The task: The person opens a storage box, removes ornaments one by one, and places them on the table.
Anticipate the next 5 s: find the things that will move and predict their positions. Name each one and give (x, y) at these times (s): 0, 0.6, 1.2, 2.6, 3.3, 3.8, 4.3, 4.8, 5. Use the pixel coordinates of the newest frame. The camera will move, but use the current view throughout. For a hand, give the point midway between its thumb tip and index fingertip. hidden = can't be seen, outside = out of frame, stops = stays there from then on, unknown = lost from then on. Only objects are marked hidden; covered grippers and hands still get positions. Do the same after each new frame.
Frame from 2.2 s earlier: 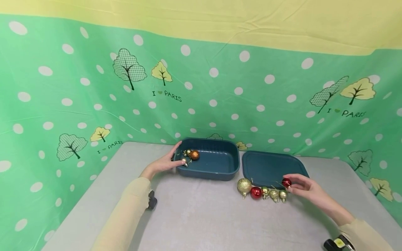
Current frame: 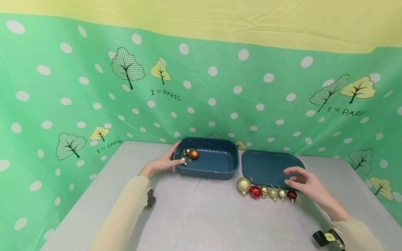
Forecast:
right hand: (285, 177) (260, 164) (236, 157) (197, 160) (181, 160) (179, 161) (179, 167) (180, 161) (181, 159)

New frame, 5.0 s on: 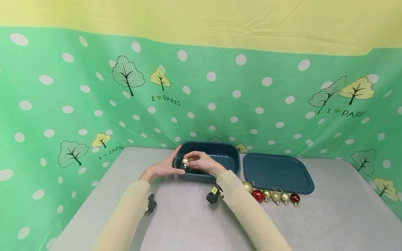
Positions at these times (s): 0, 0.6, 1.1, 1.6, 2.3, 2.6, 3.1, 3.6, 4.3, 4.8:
small matte pale gold ball ornament: (185, 162) (192, 155) (203, 158) (213, 169) (231, 182) (236, 186) (243, 194) (245, 202) (245, 204) (243, 206)
right hand: (182, 163) (190, 156) (201, 159) (211, 170) (230, 183) (234, 188) (242, 197) (243, 204) stops

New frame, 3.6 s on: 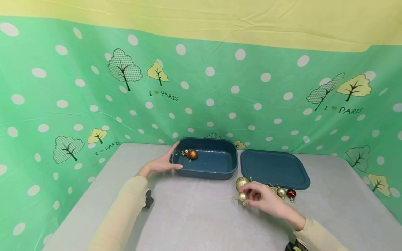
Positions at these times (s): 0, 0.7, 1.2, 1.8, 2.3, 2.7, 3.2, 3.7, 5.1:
right hand: (241, 200) (242, 202) (242, 200) (237, 185) (228, 170) (219, 163) (207, 157) (198, 158) (189, 162)

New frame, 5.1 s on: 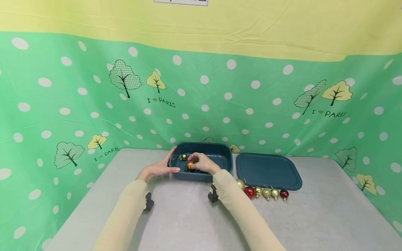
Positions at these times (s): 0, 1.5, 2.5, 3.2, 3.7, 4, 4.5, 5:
orange glitter ball ornament: (190, 165) (206, 163) (230, 173) (242, 185) (246, 191) (246, 194) (246, 197) (243, 199)
right hand: (186, 165) (202, 162) (227, 173) (238, 186) (243, 192) (244, 195) (243, 198) (242, 199)

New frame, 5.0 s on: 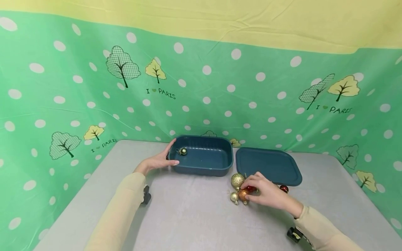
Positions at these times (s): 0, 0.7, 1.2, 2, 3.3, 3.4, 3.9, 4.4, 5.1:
right hand: (243, 195) (241, 187) (233, 179) (207, 170) (188, 152) (188, 151) (184, 153) (178, 150) (177, 157)

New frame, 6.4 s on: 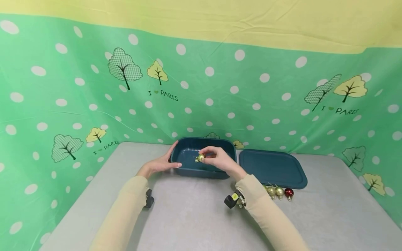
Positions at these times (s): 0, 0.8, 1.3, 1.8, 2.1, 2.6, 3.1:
small shiny gold ball ornament: (201, 158) (218, 169) (237, 176) (250, 181) (257, 184) (263, 191) (261, 199)
right hand: (198, 158) (216, 169) (234, 176) (247, 182) (255, 185) (261, 191) (262, 199)

